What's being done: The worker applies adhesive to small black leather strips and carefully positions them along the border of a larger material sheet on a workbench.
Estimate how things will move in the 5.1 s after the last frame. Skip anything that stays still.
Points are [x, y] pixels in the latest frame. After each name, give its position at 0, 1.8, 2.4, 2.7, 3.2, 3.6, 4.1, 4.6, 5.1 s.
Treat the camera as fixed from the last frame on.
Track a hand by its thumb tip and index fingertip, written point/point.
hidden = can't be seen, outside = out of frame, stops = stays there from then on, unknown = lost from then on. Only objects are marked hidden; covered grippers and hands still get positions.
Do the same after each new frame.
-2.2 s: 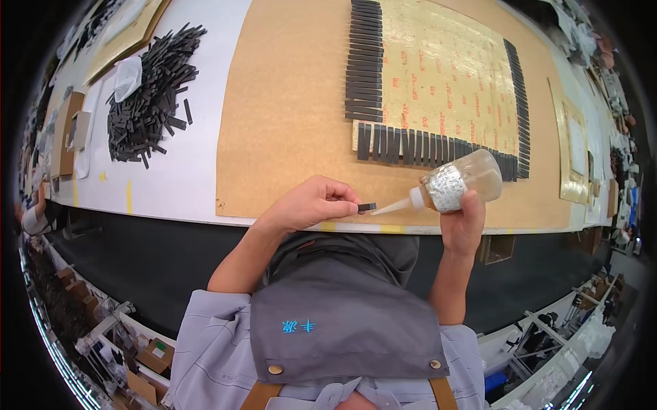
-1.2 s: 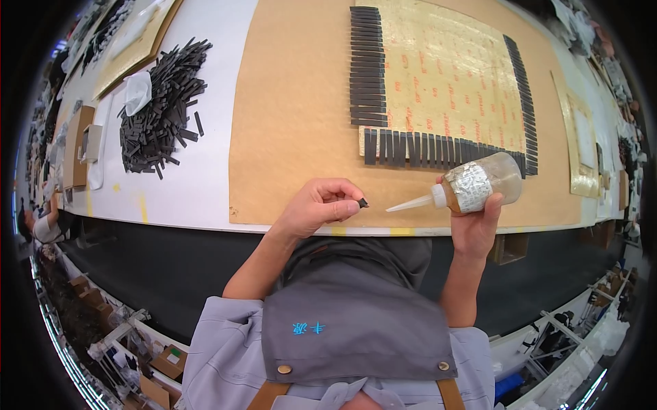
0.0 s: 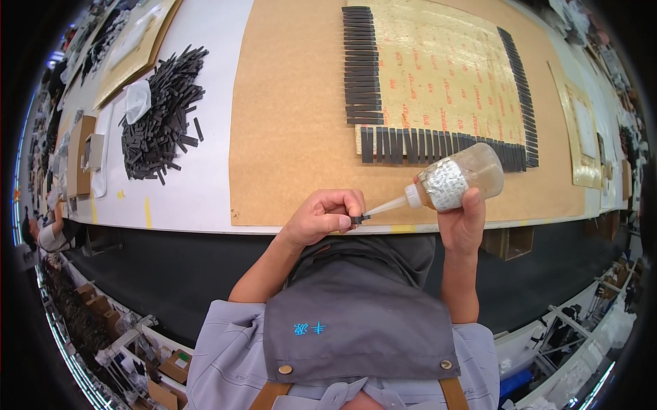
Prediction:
clear glue bottle with nozzle: [456, 179] [504, 175] [502, 175] [498, 174] [484, 174] [480, 183] [481, 178] [478, 174] [496, 178]
small black leather strip: [358, 219] [349, 4] [354, 11] [356, 5] stops
small black leather strip: [198, 129] [198, 129] [198, 129] [200, 127] [203, 123] [246, 126] [252, 136] [324, 172] [381, 195]
left hand: [348, 221]/[354, 223] [348, 4]/[343, 5] [354, 10]/[350, 11] outside [204, 126]/[201, 133] [234, 131]/[228, 133] [246, 143]/[245, 144] [314, 177]/[318, 171] [368, 200]/[372, 201]
right hand: [477, 193]/[457, 160] [527, 191]/[508, 160] [524, 192]/[502, 161] [521, 192]/[499, 159] [508, 192]/[477, 157] [494, 195]/[477, 163] [499, 195]/[477, 158] [494, 193]/[474, 155] [517, 197]/[494, 157]

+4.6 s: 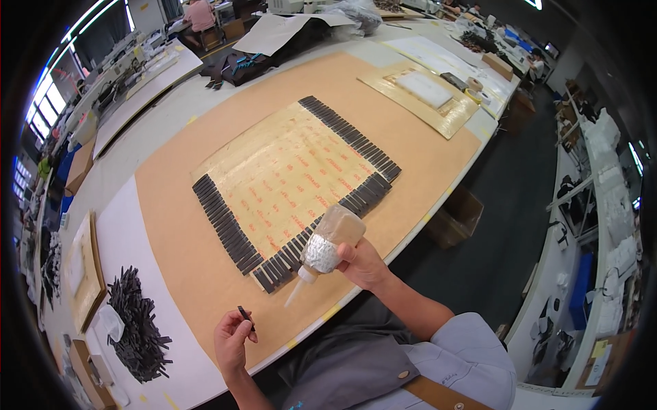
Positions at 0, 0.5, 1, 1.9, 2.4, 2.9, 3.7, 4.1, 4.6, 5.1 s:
clear glue bottle with nozzle: [330, 242] [345, 230] [340, 239] [334, 245] [331, 249] [334, 246] [332, 246] [329, 253] stops
small black leather strip: [245, 316] [291, 304] [298, 313] [299, 315] [297, 314] [298, 314] [281, 323] [286, 326] stops
left hand: [247, 321]/[248, 315] [286, 312]/[290, 311] [291, 321]/[296, 320] [291, 322]/[297, 322] [291, 321]/[297, 322] [290, 321]/[296, 320] [275, 326]/[279, 324] [278, 333]/[285, 330] stops
right hand: [343, 246]/[323, 230] [363, 230]/[337, 216] [355, 234]/[334, 225] unknown

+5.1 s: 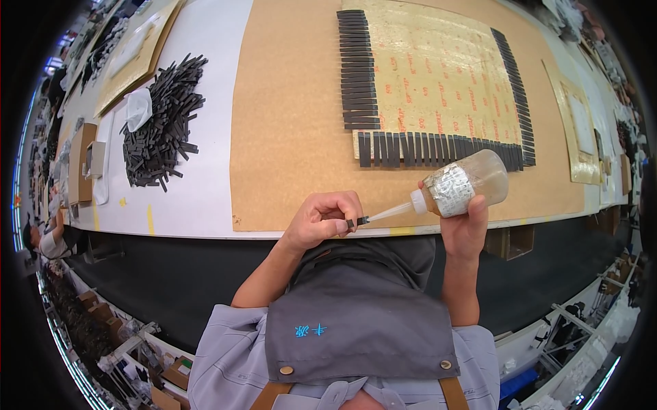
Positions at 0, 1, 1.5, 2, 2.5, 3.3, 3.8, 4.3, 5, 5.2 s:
clear glue bottle with nozzle: [461, 186] [500, 183] [504, 171] [500, 176] [494, 171] [492, 175] [490, 174] [489, 173] [482, 164] [484, 172]
small black leather strip: [357, 221] [329, 17] [347, 11] [350, 14] [347, 7] stops
small black leather strip: hidden hidden hidden hidden hidden [199, 116] [254, 127] [307, 161] [360, 197] [374, 204]
left hand: [343, 227]/[348, 226] [328, 19]/[324, 22] [345, 10]/[341, 12] [349, 11]/[344, 10] [186, 72]/[183, 79] [192, 127]/[193, 125] [256, 126]/[261, 124] [313, 161]/[310, 162] [351, 203]/[352, 200] [363, 207]/[363, 208]
right hand: [482, 200]/[459, 167] [522, 203]/[505, 167] [524, 187]/[503, 156] [521, 191]/[500, 160] [516, 186]/[491, 153] [516, 191]/[490, 154] [515, 191]/[492, 152] [513, 190]/[495, 152] [508, 182]/[488, 143] [508, 185]/[487, 151]

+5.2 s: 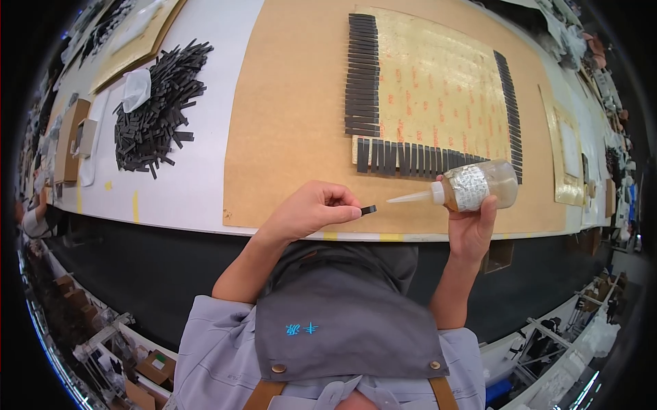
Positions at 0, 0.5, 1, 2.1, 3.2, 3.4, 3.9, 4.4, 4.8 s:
clear glue bottle with nozzle: [475, 188] [465, 187] [458, 188] [461, 189] [455, 192] [455, 193] [451, 192] [453, 197] [452, 189]
small black leather strip: [368, 210] [366, 214] [367, 216] hidden [353, 220] [352, 221] [352, 221] [352, 216] [352, 213]
right hand: [497, 201]/[479, 167] [482, 199]/[469, 169] [473, 201]/[462, 170] [476, 201]/[465, 170] [478, 208]/[456, 174] [476, 209]/[456, 174] [471, 209]/[451, 175] [473, 212]/[454, 179] [471, 207]/[456, 173]

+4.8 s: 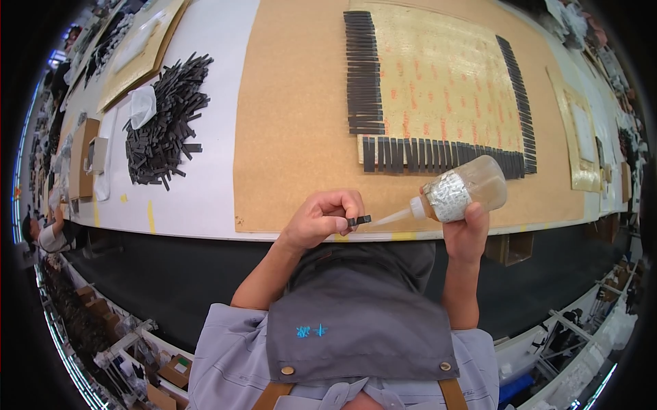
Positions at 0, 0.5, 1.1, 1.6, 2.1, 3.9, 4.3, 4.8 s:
clear glue bottle with nozzle: [460, 192] [509, 198] [510, 188] [510, 189] [509, 191] [495, 196] [492, 193] [489, 182]
small black leather strip: [359, 220] [333, 23] [356, 17] [359, 21] [356, 14] stops
small black leather strip: hidden hidden hidden hidden hidden [217, 119] [269, 140] [308, 162]
left hand: [347, 226]/[350, 225] [333, 28]/[329, 30] [354, 19]/[352, 20] [357, 21]/[355, 22] [206, 22]/[219, 6] [213, 127]/[211, 125] [259, 143]/[256, 137] [304, 171]/[305, 167]
right hand: [479, 210]/[464, 174] [530, 217]/[516, 181] [529, 205]/[509, 173] unknown

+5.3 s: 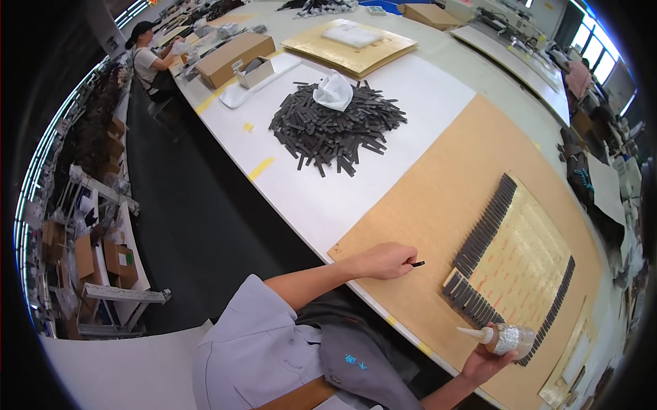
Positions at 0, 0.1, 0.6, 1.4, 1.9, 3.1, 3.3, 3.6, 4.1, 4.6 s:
small black leather strip: [417, 264] [421, 260] [444, 304] [453, 309] [438, 314] stops
left hand: [411, 266]/[407, 264] [414, 265]/[410, 263] [439, 308]/[435, 306] [441, 313]/[439, 311] [430, 311]/[428, 312] stops
right hand: [516, 355]/[516, 327] [516, 354]/[516, 327] [520, 360]/[522, 332] [518, 362]/[520, 333] [513, 356]/[514, 329] [504, 350]/[507, 328] [504, 350]/[507, 328] unknown

